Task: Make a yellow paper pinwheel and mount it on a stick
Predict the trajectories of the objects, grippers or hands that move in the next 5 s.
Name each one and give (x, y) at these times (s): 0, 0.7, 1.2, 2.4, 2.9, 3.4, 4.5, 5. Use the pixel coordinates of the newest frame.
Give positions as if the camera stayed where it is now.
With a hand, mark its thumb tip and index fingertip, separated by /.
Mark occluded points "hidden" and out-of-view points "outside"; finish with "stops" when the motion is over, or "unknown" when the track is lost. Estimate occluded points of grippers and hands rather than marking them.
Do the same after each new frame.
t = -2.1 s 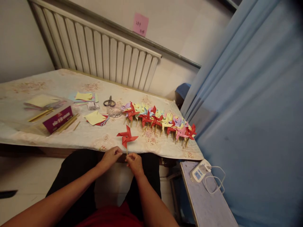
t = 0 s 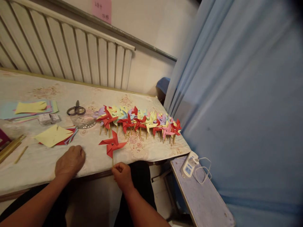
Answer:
red paper pinwheel on a stick: (113, 144) (139, 122) (138, 113) (135, 112) stops
left hand: (83, 150)/(81, 154) (82, 150)/(82, 153) (82, 149)/(81, 153) (82, 150)/(81, 154) (82, 149)/(81, 154) (83, 149)/(81, 153) (81, 153)/(83, 155) (55, 151)/(56, 152)
right hand: (112, 169)/(112, 171) (135, 143)/(134, 140) (137, 132)/(136, 130) (135, 128)/(133, 128) (135, 129)/(135, 128) unknown

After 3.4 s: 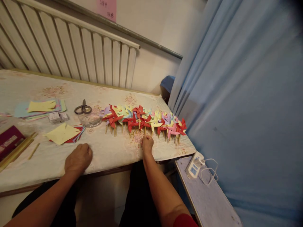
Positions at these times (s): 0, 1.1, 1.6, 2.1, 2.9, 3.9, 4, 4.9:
yellow paper square with diagonal slits: (63, 134) (63, 134) (63, 134) (62, 135) (91, 151) (100, 151) stops
left hand: (90, 147)/(88, 151) (88, 150)/(90, 153) (65, 148)/(65, 149) (60, 145)/(62, 145) (91, 159)/(91, 162) (103, 158)/(106, 148) stops

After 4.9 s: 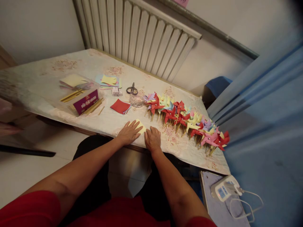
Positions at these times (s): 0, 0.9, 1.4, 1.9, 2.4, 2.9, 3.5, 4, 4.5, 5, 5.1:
left hand: (140, 134)/(143, 127) (139, 133)/(141, 125) (142, 132)/(141, 124) (142, 131)/(142, 122) (139, 133)/(140, 125) (141, 131)/(141, 123) (140, 131)/(140, 124) (140, 128)/(141, 122) (139, 134)/(139, 125) (131, 136)/(131, 127) (130, 136)/(129, 127)

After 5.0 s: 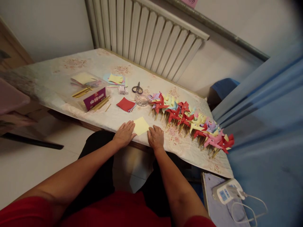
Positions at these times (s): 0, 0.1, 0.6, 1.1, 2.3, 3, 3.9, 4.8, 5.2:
left hand: (135, 133)/(135, 124) (134, 133)/(134, 124) (130, 130)/(130, 121) (132, 131)/(133, 123) (133, 131)/(133, 123) (132, 131)/(133, 123) (132, 131)/(133, 123) (137, 129)/(138, 122) (140, 128)/(142, 123)
right hand: (149, 132)/(149, 128) (149, 132)/(149, 128) (149, 132)/(149, 128) (146, 134)/(147, 127) (136, 143)/(136, 134) (139, 144)/(136, 135) (136, 140)/(137, 130) (136, 143)/(136, 132) (135, 143)/(136, 131)

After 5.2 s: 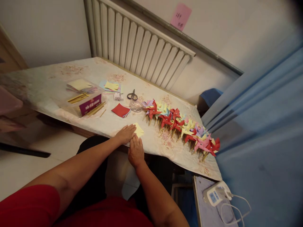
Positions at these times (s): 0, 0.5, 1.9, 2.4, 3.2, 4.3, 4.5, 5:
yellow paper square with diagonal slits: (137, 131) (138, 131) (137, 132) (135, 132) (136, 131) (138, 115) (136, 113) (135, 108)
left hand: (135, 134)/(137, 129) (137, 131)/(138, 126) (137, 132)/(139, 126) (134, 132)/(135, 124) (133, 128)/(129, 124) (135, 116)/(137, 114) (134, 114)/(136, 111) (133, 111)/(135, 106)

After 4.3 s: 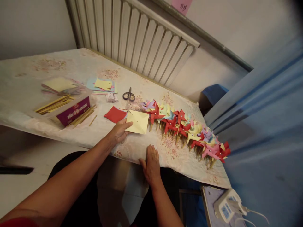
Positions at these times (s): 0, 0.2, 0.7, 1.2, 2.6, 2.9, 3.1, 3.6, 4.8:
yellow paper square with diagonal slits: (137, 122) (135, 120) (133, 112) (136, 115) (140, 118) (140, 118) (140, 118) (139, 118) (142, 128)
left hand: (134, 124)/(136, 120) (132, 121)/(135, 116) (130, 117)/(133, 110) (134, 120)/(138, 114) (138, 122)/(138, 125) (138, 122)/(139, 124) (139, 122)/(138, 125) (138, 122)/(138, 123) (140, 128)/(142, 128)
right hand: (142, 158)/(147, 146) (143, 156)/(147, 145) (139, 133)/(137, 128) (138, 127)/(136, 122) (141, 123)/(140, 126) (142, 123)/(141, 126) (142, 124)/(141, 126) (140, 124)/(139, 126) (142, 127)/(142, 125)

